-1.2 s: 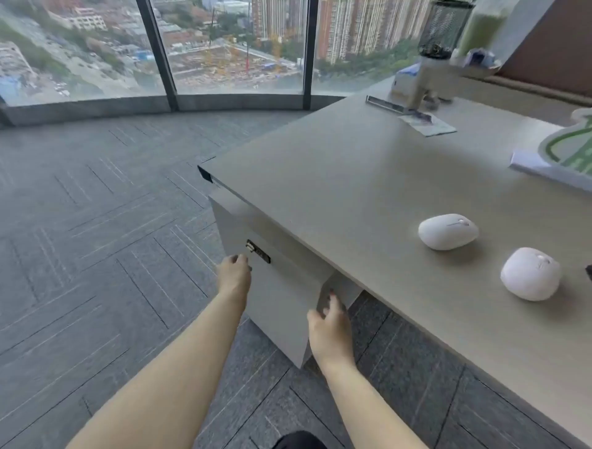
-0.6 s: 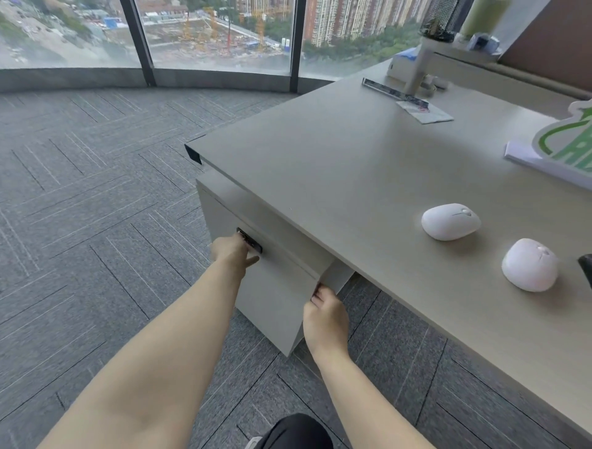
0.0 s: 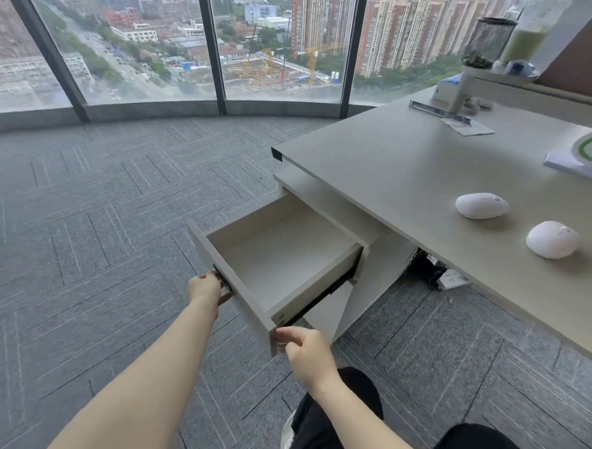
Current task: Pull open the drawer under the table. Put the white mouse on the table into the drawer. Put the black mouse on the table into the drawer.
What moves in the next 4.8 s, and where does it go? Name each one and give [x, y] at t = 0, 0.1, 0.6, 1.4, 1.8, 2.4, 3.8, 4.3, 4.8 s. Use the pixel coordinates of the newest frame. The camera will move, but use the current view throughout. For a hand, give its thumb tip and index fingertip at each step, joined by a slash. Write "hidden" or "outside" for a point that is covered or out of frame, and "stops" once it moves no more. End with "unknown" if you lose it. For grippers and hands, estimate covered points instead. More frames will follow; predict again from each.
light grey desk drawer: [276, 259] [268, 264] [264, 267] stops
white wireless mouse: [481, 206] [481, 206] [481, 206] [476, 201] [295, 197] [266, 243] hidden [263, 243] [263, 243]
pinkish white wireless mouse: [552, 239] [552, 239] [552, 239] [555, 234] [360, 205] hidden hidden hidden hidden
black wired mouse: outside outside outside outside outside hidden outside outside [263, 181]
black wired mouse: hidden hidden hidden outside hidden hidden outside outside [349, 196]
left hand: [214, 272]/[220, 273] [199, 283]/[205, 282] [224, 230]/[225, 219] [485, 213]/[478, 194] [305, 206]/[288, 193] [272, 250]/[261, 245] outside outside [273, 190]/[254, 170]
right hand: [290, 348]/[267, 338] [276, 361]/[250, 354] [379, 282]/[363, 266] [539, 245]/[534, 228] [347, 215]/[353, 183] [305, 263]/[306, 251] outside outside [334, 203]/[342, 172]

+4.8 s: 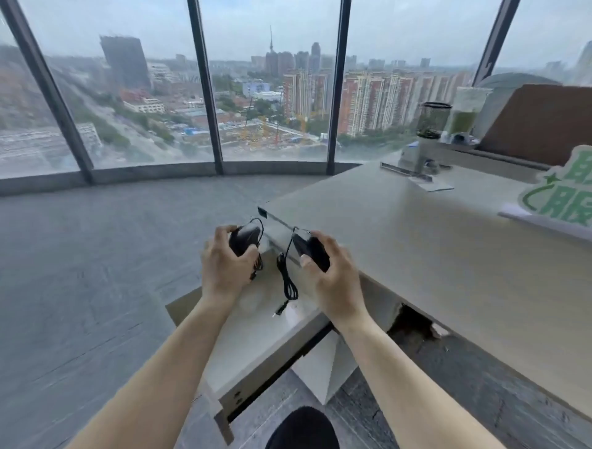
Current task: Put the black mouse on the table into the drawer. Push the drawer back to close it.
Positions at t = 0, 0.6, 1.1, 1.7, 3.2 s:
light grey desk drawer: [254, 333] [254, 333] [254, 333] [244, 325] [303, 278]
black wired mouse: [244, 239] [225, 323] [224, 341] [224, 341] hidden
black wired mouse: [312, 251] [253, 326] [254, 340] [254, 340] hidden
left hand: [252, 246]/[237, 230] [234, 332]/[224, 320] [208, 295]/[209, 290] [158, 361]/[174, 356] [291, 271]/[301, 273]
right hand: [303, 257]/[309, 231] [255, 334]/[259, 314] [265, 317]/[261, 316] [198, 443]/[222, 410] [338, 303]/[350, 302]

